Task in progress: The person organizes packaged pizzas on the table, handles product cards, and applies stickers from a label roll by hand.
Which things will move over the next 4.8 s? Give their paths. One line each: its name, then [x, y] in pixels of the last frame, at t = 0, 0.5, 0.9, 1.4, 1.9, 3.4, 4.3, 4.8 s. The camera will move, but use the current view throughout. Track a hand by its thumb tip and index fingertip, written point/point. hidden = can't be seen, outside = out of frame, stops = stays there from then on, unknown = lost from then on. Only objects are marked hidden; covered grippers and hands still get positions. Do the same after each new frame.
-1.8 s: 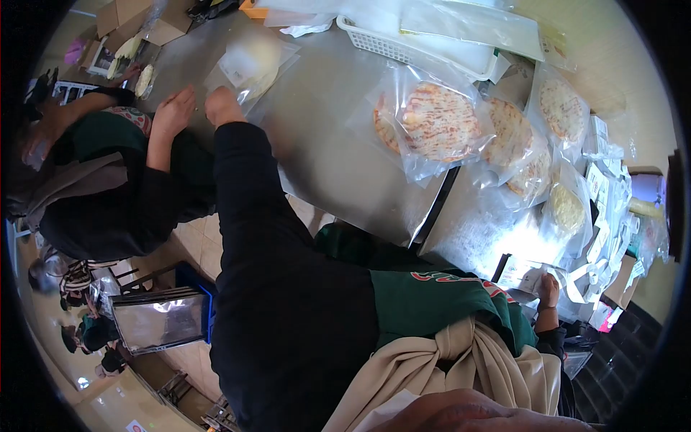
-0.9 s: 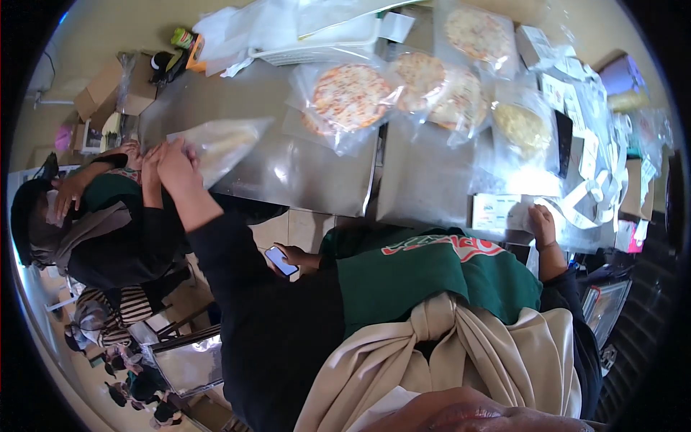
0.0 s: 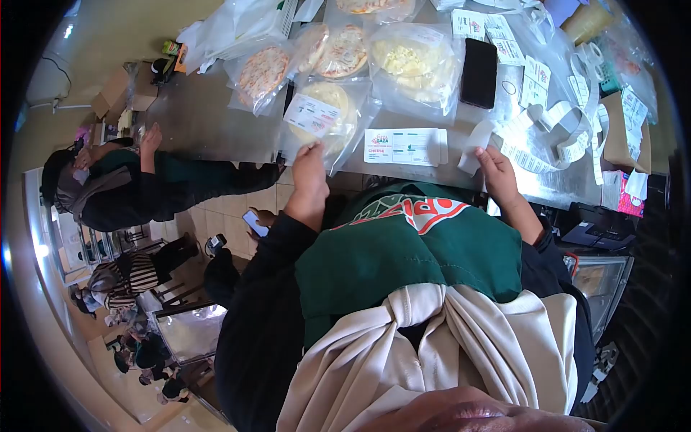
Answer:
bagged cheese pizza with label: [322, 113] [318, 95] [415, 53] [396, 37] stops
long white sticker label strip: [529, 158] [542, 162] [548, 169] [557, 180] [560, 185] [521, 168] [511, 166] [508, 167]
white product card: [402, 146] [402, 146] [402, 146] [402, 146] [402, 146] [412, 146] [404, 125] [286, 213]
left hand: [317, 141]/[321, 142] [261, 24]/[267, 35] [376, 18]/[378, 23] [477, 147]/[473, 141] [487, 179]/[492, 170] [393, 157]/[382, 136] [389, 125]/[387, 118] [271, 207]/[272, 205]
right hand: [477, 150]/[470, 157] [511, 157]/[497, 160] [522, 168]/[507, 169] [528, 151]/[513, 159] [515, 148]/[503, 160] [446, 178]/[445, 174] stops

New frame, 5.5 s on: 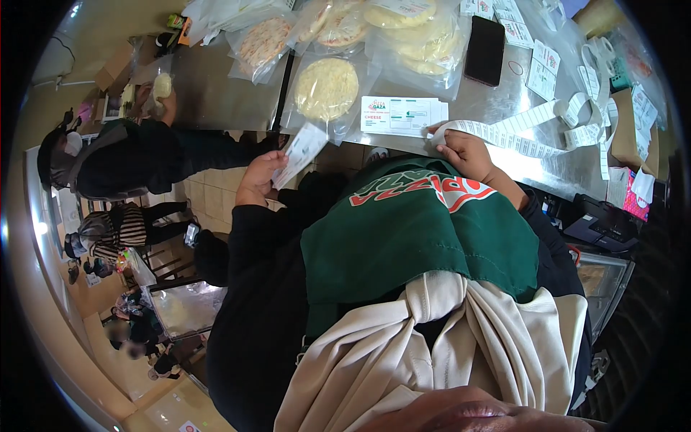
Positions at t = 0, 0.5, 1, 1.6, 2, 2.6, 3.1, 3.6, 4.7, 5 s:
bagged cheese pizza: [326, 89] [326, 89] [326, 89] [326, 89] [327, 89] [326, 88] [263, 70] [420, 3] stops
long white sticker label strip: [512, 140] [514, 141] [515, 141] [517, 141] [524, 138] [518, 84] [527, 58] stops
white product card: [299, 153] [303, 108] [325, 106] [323, 81] [323, 82] [323, 82] [358, 39] outside stops
left hand: [286, 158]/[289, 157] [296, 120]/[298, 119] [311, 115]/[311, 118] [287, 117]/[292, 122] [287, 112]/[288, 119] [285, 110]/[287, 116] [220, 26]/[229, 32] [374, 5]/[375, 11] [367, 16]/[369, 24] [364, 15]/[366, 23]
right hand: [442, 149]/[444, 148] [442, 150]/[447, 150] [442, 151]/[444, 149] [446, 149]/[447, 148] [471, 115]/[480, 123] [511, 33]/[526, 43] [423, 25]/[430, 50] [457, 25]/[462, 28] [446, 27]/[447, 28] [450, 35]/[451, 37]

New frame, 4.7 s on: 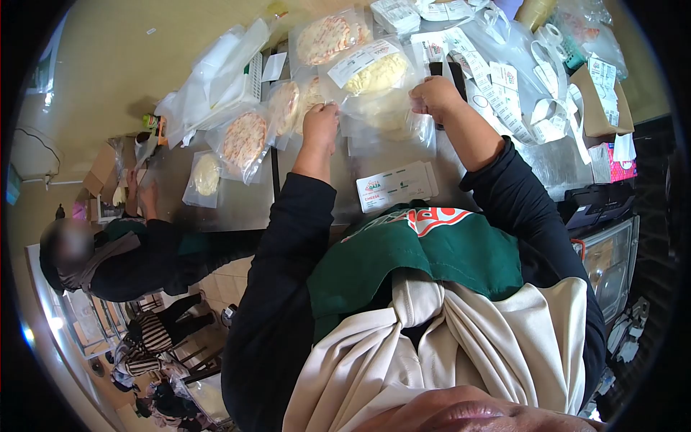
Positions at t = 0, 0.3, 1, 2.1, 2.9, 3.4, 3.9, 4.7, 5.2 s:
bagged cheese pizza: [373, 71] [377, 76] [384, 86] [385, 83] [375, 86] [354, 60] [563, 46] [610, 367] [583, 377]
stack of bagged cheese pizzas: [385, 106] [385, 106] [386, 100] [387, 95] [377, 98] [358, 88] [560, 87] [599, 375] [575, 368]
white product card: [362, 62] [368, 63] [378, 69] [383, 70] [385, 65] hidden hidden hidden hidden
stack of white product cards: [396, 187] [396, 187] [396, 187] [396, 187] [396, 187] [396, 187] [410, 182] hidden hidden
left hand: [335, 102]/[339, 109] [332, 103]/[336, 110] [350, 122]/[344, 125] [392, 204]/[391, 181] [386, 207]/[387, 185] [387, 209]/[389, 185] [390, 204]/[394, 182] unknown
right hand: [409, 91]/[410, 91] [416, 99]/[416, 100] [417, 119]/[421, 119] [413, 124]/[412, 127] [411, 125]/[409, 124] [391, 69]/[388, 68] [582, 80]/[575, 79] [611, 393]/[610, 393] [561, 381]/[561, 381]

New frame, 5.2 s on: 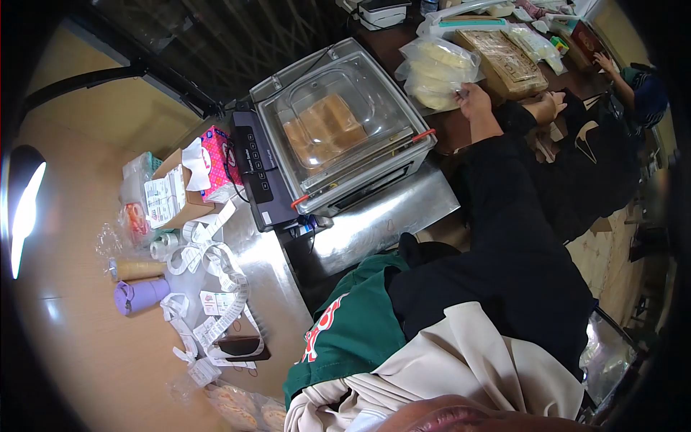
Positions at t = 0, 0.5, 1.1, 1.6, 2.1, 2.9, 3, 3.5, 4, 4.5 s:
bagged cheese pizza: [441, 54] [437, 53] [434, 53] [415, 58] [352, 160] hidden hidden hidden hidden hidden
stack of bagged cheese pizzas: [437, 76] [437, 77] [436, 80] [425, 84] [360, 180] hidden hidden hidden hidden hidden
long white sticker label strip: [227, 313] [227, 313] [227, 313] [227, 313] [227, 313] [227, 313] [223, 318] [237, 330] [258, 350] [258, 366]
stack of white product cards: hidden hidden hidden [305, 365] [321, 369] [309, 375] [309, 374] [308, 374] [309, 373] [309, 382]
right hand: [461, 80]/[461, 77] [465, 77]/[474, 82] [473, 67]/[479, 63] [423, 67]/[428, 47] [290, 274]/[280, 272] [237, 325]/[219, 313] [238, 325]/[224, 312] [265, 365]/[250, 359] [286, 369]/[283, 367] [293, 389]/[287, 391]

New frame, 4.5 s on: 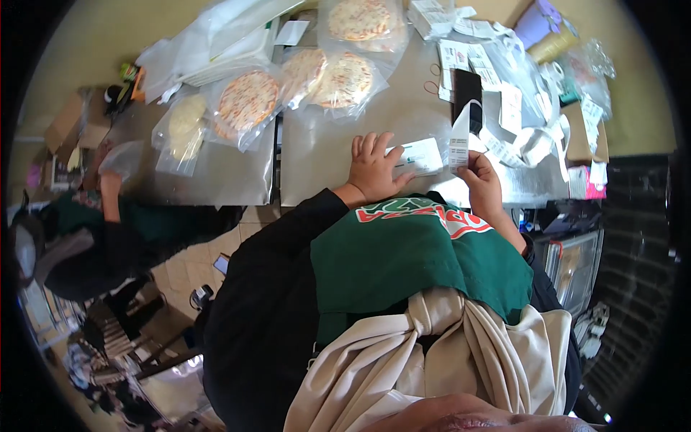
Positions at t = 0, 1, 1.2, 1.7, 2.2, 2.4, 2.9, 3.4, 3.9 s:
long white sticker label strip: [484, 134] [489, 145] [490, 147] [484, 141] [486, 135] [485, 130] [482, 150] stops
small white sticker: [459, 154] [450, 172] [446, 173] [451, 171] [452, 167] [422, 161] [404, 168] hidden hidden
left hand: [411, 173]/[401, 149] [447, 177]/[445, 162] [446, 179]/[445, 164] [449, 178]/[449, 168] [446, 172]/[444, 167] [418, 163]/[416, 160] [399, 165]/[397, 168] [399, 164]/[389, 149] [389, 155]/[384, 149]
right hand: [461, 168]/[458, 157] [455, 157]/[446, 162] [454, 159]/[444, 164] [456, 161]/[457, 172] [456, 157]/[457, 172] [456, 157]/[451, 167] [440, 169]/[439, 172] [442, 166]/[441, 172] [441, 164]/[440, 166]

